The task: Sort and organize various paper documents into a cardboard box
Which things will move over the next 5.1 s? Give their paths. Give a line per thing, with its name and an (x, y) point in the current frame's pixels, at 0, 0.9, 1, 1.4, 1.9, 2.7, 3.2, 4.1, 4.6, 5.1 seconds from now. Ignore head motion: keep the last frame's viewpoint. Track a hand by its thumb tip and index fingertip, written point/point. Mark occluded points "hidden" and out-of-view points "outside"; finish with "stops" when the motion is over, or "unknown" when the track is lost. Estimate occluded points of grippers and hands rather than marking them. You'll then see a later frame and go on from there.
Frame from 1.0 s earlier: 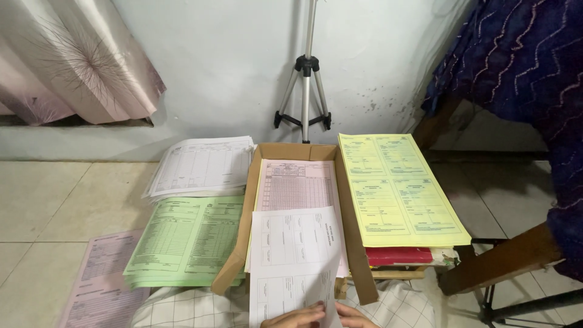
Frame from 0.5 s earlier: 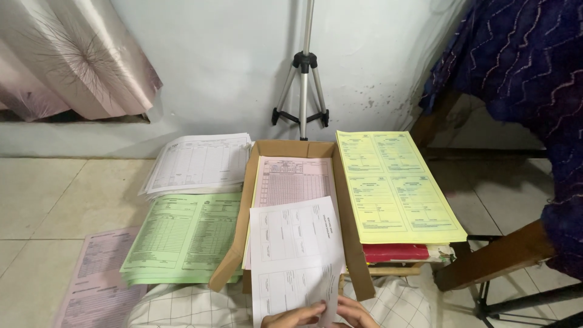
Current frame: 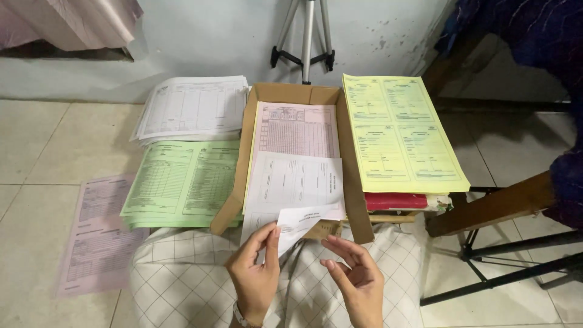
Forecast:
white printed form sheet: (293, 206) (293, 187) (293, 173) (294, 163) (292, 160) (292, 160) (292, 160) hidden hidden hidden
yellow printed form sheet: (399, 127) (399, 127) (399, 127) (399, 127) (399, 127) (397, 129) (394, 131) (286, 151) stops
left hand: (276, 235)/(275, 227) (285, 244)/(291, 233) (282, 230)/(290, 218) (290, 223)/(294, 210) (293, 219)/(294, 208) (291, 217)/(292, 207) (292, 218)/(291, 207) (279, 224)/(277, 216) (186, 217)/(189, 203) (210, 225)/(216, 207)
right hand: (328, 263)/(334, 242) (343, 249)/(343, 231) (343, 252)/(344, 232) (338, 260)/(338, 242) (411, 207)/(415, 186) (419, 189)/(413, 183) (416, 185)/(413, 178) (277, 212)/(272, 193) (278, 218)/(277, 199) (277, 219)/(276, 198)

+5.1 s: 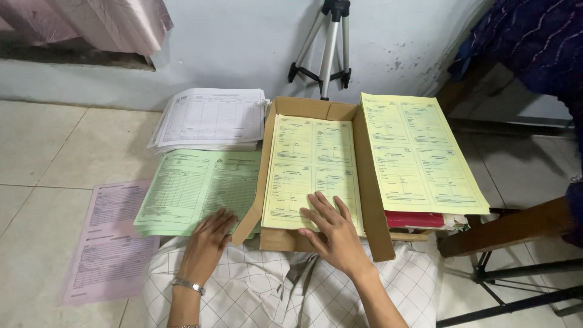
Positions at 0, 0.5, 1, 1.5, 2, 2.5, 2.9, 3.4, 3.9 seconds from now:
green printed form sheet: (204, 190) (204, 190) (197, 190) (189, 194) (180, 196) (189, 190) (322, 137) (312, 170) (311, 169)
left hand: (228, 234)/(235, 216) (218, 236)/(232, 223) (220, 227)/(229, 218) (200, 222)/(204, 219) (184, 225)/(184, 221) (180, 232)/(178, 214) (189, 217)/(186, 211) (191, 216)/(191, 213) (120, 260)/(115, 259)
right hand: (300, 232)/(299, 211) (301, 231)/(301, 211) (300, 231)/(301, 210) (298, 232)/(301, 207) (225, 211)/(206, 184) (230, 166)/(230, 173) (354, 175)/(348, 182) (332, 226)/(329, 234) (311, 232)/(310, 225)

